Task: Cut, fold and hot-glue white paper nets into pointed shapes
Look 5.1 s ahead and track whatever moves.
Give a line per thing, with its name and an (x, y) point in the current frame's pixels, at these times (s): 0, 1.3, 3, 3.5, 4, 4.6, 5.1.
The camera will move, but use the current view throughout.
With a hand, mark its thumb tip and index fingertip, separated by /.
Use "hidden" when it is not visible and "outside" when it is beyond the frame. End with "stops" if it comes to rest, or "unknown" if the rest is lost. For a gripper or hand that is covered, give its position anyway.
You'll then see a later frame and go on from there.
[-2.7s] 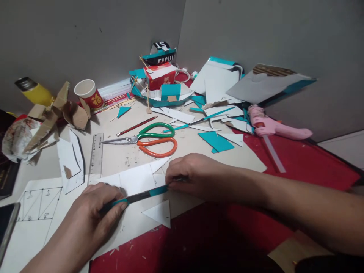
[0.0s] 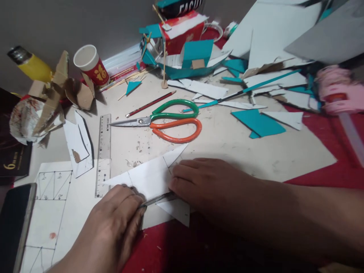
white and teal paper net with pointed flaps: (151, 182) (147, 199) (153, 198) (152, 201) (153, 204) (155, 203) (152, 210)
left hand: (141, 213)/(148, 215) (148, 231)/(142, 224) (122, 189)/(135, 180) (123, 190)/(132, 188) (124, 190)/(130, 192) (124, 192)/(132, 193) (127, 199)/(135, 200)
right hand: (183, 191)/(175, 196) (181, 178)/(166, 166) (162, 172)/(163, 174) (159, 181)/(159, 174) (161, 179)/(161, 179) (162, 180)/(161, 181) (163, 181)/(166, 192)

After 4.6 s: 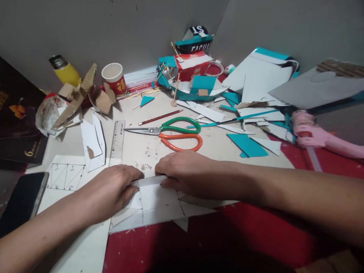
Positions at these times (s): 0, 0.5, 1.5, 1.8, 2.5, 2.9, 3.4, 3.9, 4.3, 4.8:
white and teal paper net with pointed flaps: (160, 201) (157, 207) (160, 210) (156, 207) (161, 157) (153, 158) (150, 174) (162, 203) (162, 199) (173, 209)
left hand: (134, 187)/(140, 190) (136, 194)/(143, 196) (144, 227)/(160, 186) (146, 219)/(158, 194) (83, 164)/(70, 134) (127, 119)/(135, 114) (135, 116)/(146, 113) (168, 145)/(189, 171) (163, 144)/(182, 169) (172, 161)/(187, 178)
right hand: (167, 181)/(167, 182) (168, 182)/(170, 193) (174, 188)/(172, 196) (167, 209)/(171, 198) (170, 174)/(164, 163) (163, 180)/(155, 150) (168, 188)/(157, 148) (179, 148)/(167, 145) (177, 155)/(181, 174) (175, 165)/(177, 177)

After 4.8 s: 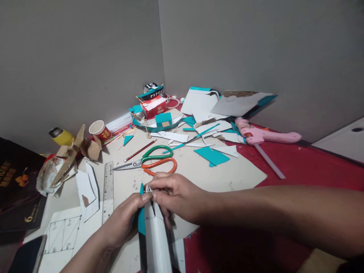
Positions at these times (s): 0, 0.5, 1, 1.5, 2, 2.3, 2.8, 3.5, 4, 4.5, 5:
white and teal paper net with pointed flaps: (156, 239) (154, 235) (156, 235) (156, 239) (154, 237) (152, 235) (154, 147) (142, 158) (139, 162) (135, 171) (139, 166)
left hand: (150, 192)/(164, 205) (153, 191)/(149, 182) (152, 197)/(154, 177) (152, 197)/(154, 177) (151, 197)/(153, 175) (152, 197)/(151, 172) (112, 169)/(125, 159) (108, 173)/(105, 158) (92, 175)/(89, 155) (100, 196)/(89, 177) (104, 184)/(105, 189)
right hand: (152, 195)/(156, 206) (154, 190)/(159, 196) (157, 191)/(163, 198) (154, 192)/(158, 199) (149, 192)/(149, 194) (147, 190)/(151, 192) (190, 116)/(193, 114) (188, 139)/(188, 130) (184, 137)/(183, 132) (179, 139)/(180, 135) (185, 139)/(183, 132)

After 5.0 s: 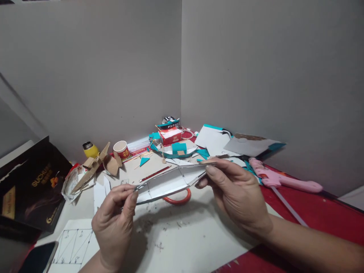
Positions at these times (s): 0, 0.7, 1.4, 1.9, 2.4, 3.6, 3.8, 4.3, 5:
white and teal paper net with pointed flaps: (166, 183) (160, 184) (152, 191) (150, 200) (148, 205) (149, 191) stops
left hand: (133, 194)/(134, 198) (128, 183)/(124, 190) (96, 177)/(105, 166) (94, 180)/(107, 172) (97, 181)/(105, 181) (119, 185)/(121, 182) (121, 188)/(124, 183) (122, 191)/(124, 184) (120, 191)/(124, 185)
right hand: (206, 168)/(205, 162) (197, 173)/(194, 165) (197, 206)/(200, 195) unknown

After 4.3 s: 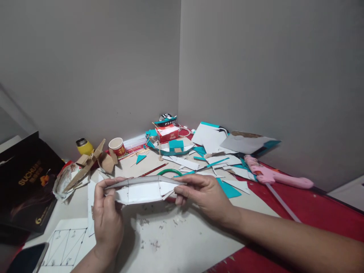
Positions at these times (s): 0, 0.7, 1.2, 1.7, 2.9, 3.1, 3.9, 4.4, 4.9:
white and teal paper net with pointed flaps: (144, 190) (144, 191) (144, 192) (146, 184) (164, 251) (166, 251) (174, 258) (178, 261) (178, 266)
left hand: (116, 189)/(118, 181) (114, 189)/(119, 183) (115, 190)/(118, 184) (114, 176)/(120, 176) (166, 208)/(174, 203) (161, 205)/(172, 196) (165, 211)/(164, 195) (167, 223)/(169, 199) (168, 225)/(173, 203)
right hand: (173, 188)/(170, 185) (173, 188)/(171, 185) (172, 189)/(172, 188) (177, 177)/(173, 178) (162, 217)/(168, 210) (164, 208)/(164, 212) (170, 212)/(174, 221) (174, 217)/(182, 222) (176, 218)/(180, 224)

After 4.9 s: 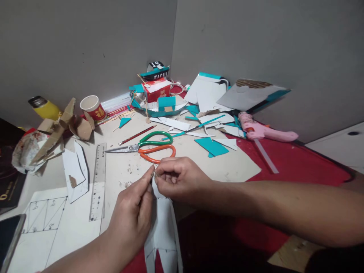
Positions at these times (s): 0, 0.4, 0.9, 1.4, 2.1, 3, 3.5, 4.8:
white and teal paper net with pointed flaps: (162, 224) (165, 222) (159, 211) (162, 210) (160, 196) (161, 207) (161, 209) (162, 211)
left hand: (152, 189)/(158, 167) (154, 190)/(156, 165) (149, 186)/(150, 162) (147, 188)/(154, 166) (146, 176)/(144, 158) (149, 181)/(152, 170) (141, 177)/(148, 165) (150, 178)/(154, 170)
right hand: (160, 181)/(165, 186) (161, 180)/(167, 186) (160, 181)/(163, 185) (158, 180)/(163, 187) (158, 167)/(165, 177) (155, 179)/(168, 184) (157, 172)/(150, 176) (154, 174)/(151, 177)

